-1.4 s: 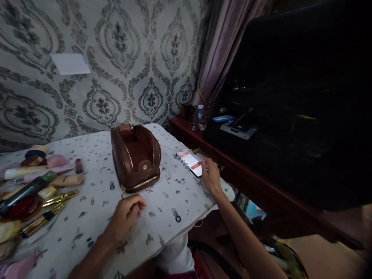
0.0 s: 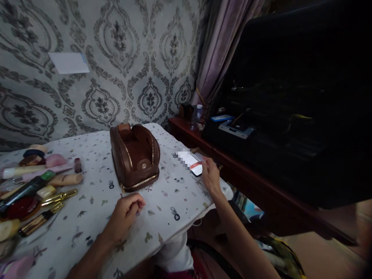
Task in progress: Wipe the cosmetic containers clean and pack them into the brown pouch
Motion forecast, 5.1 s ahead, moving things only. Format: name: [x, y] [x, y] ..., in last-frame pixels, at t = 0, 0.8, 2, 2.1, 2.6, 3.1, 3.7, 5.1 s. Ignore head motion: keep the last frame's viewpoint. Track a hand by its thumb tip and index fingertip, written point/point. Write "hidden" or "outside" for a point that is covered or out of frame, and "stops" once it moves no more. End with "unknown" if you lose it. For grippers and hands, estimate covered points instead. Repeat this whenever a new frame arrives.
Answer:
brown leather pouch: [135, 157] [135, 157] [135, 157] [135, 157] [135, 157] [136, 154] [143, 163] [144, 168]
left hand: [138, 204]/[143, 209] [139, 203]/[143, 209] [138, 203]/[143, 209] [138, 204]/[143, 209] [129, 193]/[137, 194] [105, 142]/[116, 137] [103, 151]/[111, 145] [86, 188]/[98, 163]
right hand: [204, 161]/[200, 158] [206, 161]/[202, 157] [207, 162]/[204, 157] [207, 161]/[204, 158] [185, 155]/[182, 155] [147, 130]/[143, 125] [157, 136]/[150, 130] [105, 126]/[109, 128]

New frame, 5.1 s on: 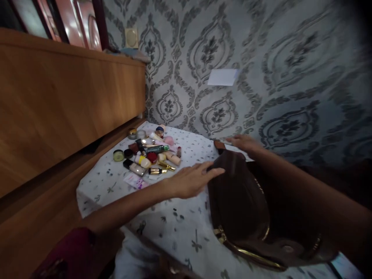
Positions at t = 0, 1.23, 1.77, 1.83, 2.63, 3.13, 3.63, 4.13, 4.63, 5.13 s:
brown leather pouch: [264, 211] [241, 177] stops
left hand: [200, 180]/[221, 169] [171, 158]/[173, 157] [162, 134]/[162, 131] [163, 136]/[164, 133] [166, 132]/[166, 130] [169, 134]/[174, 133] [175, 135]/[173, 136] [191, 149]/[192, 149] [164, 143]/[166, 141] [170, 142]/[170, 141]
right hand: [225, 136]/[226, 139] [180, 149]/[183, 146] [182, 150]/[184, 149] [182, 150]/[184, 149] [184, 150]/[185, 150] [185, 151]/[186, 150] [187, 151]/[187, 150] [194, 153]/[197, 151] [184, 154]/[184, 151] [182, 154]/[182, 150]

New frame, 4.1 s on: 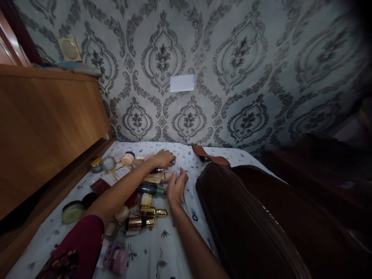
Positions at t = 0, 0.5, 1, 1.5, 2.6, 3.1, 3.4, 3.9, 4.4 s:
red jar with rose-gold lid: [134, 164] [135, 165] [133, 173] [137, 173] [152, 180] [151, 179] [152, 178] [172, 174] [179, 176]
glass jar with gold lid: [96, 165] [96, 165] [96, 165] [96, 165] hidden [96, 161] [100, 162] [106, 163] [106, 163]
left hand: [172, 166]/[174, 165] [138, 167]/[141, 163] [146, 166]/[146, 163] [141, 156]/[144, 167] [113, 169]/[109, 166] [106, 162]/[105, 157] [119, 161]/[122, 156] [146, 181]/[152, 168] [144, 202]/[152, 184]
right hand: [176, 172]/[179, 167] [166, 176]/[165, 171] [163, 176]/[162, 170] [156, 176]/[156, 170] [150, 178]/[158, 171] [149, 177]/[158, 170] [150, 177]/[158, 170] [165, 169]/[178, 167] [173, 168]/[183, 171]

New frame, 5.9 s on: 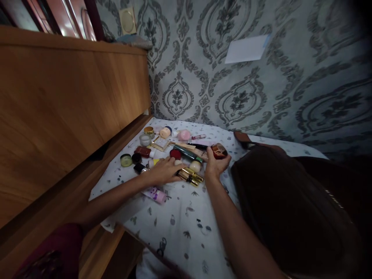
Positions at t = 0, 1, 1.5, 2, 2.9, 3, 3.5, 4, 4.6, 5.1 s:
red jar with rose-gold lid: [219, 151] [219, 151] [218, 151] [207, 149] [203, 181] [209, 188] [191, 174] [205, 194] [204, 195] [196, 197]
white wipe: hidden [167, 141] [177, 167] [170, 184] [164, 180] [150, 169] [142, 186] [124, 177] [120, 175] [169, 189]
left hand: [180, 178]/[184, 166] [163, 136]/[165, 138] [181, 152]/[188, 146] [179, 173]/[181, 172] [167, 175]/[168, 171] [154, 169]/[156, 166] [139, 177]/[144, 170] [127, 165]/[132, 156] [120, 158]/[123, 158] [165, 187]/[171, 184]
right hand: [208, 147]/[219, 152] [209, 148]/[220, 153] [208, 147]/[218, 151] [195, 149]/[207, 148] [191, 183]/[202, 175] [196, 188]/[206, 180] [181, 179]/[189, 169] [194, 197]/[201, 185] [192, 200]/[200, 186] [189, 207]/[194, 191]

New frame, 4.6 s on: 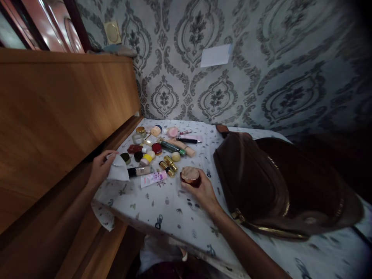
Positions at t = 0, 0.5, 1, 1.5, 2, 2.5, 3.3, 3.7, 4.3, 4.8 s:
red jar with rose-gold lid: [190, 177] [185, 181] [192, 187] [190, 185] [194, 183] [192, 185] [192, 187] [189, 186] [187, 187] [192, 183]
white wipe: [118, 169] [161, 176] [193, 182] [193, 183] [194, 186] [186, 184] [185, 179] [183, 177] [177, 177] [180, 179]
left hand: [117, 154]/[120, 155] [158, 174]/[163, 172] [191, 185]/[197, 178] [194, 189]/[196, 177] [194, 190]/[199, 184] [186, 177]/[189, 173] [189, 181]/[185, 174] [186, 176]/[186, 177] [181, 170]/[178, 179] [181, 172]/[180, 180]
right hand: [181, 181]/[187, 170] [179, 189]/[183, 176] [182, 191]/[182, 185] [183, 194]/[187, 184] [187, 190]/[187, 175] [186, 192]/[186, 172] [185, 195]/[192, 165] [182, 197]/[185, 168] [181, 198]/[184, 178] [194, 185]/[192, 178]

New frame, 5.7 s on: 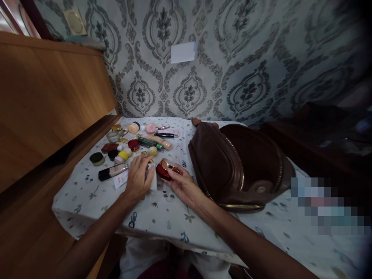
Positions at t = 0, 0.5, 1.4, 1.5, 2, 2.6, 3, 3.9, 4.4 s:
red jar with rose-gold lid: [166, 170] [160, 171] [156, 177] [157, 179] stops
white wipe: [152, 177] [152, 183] [145, 166] [146, 169] [147, 178] [146, 189] [147, 174] [146, 180] [152, 173]
left hand: [153, 168]/[155, 158] [156, 167]/[160, 165] [149, 160]/[153, 165] [149, 161]/[153, 167] [150, 171]/[153, 167] [140, 185]/[149, 182] [144, 176]/[153, 170] [148, 174]/[147, 175] [152, 172]/[155, 172]
right hand: [168, 169]/[168, 164] [166, 171]/[163, 170] [159, 179]/[158, 172] [154, 185]/[157, 174] [161, 184]/[161, 170] stops

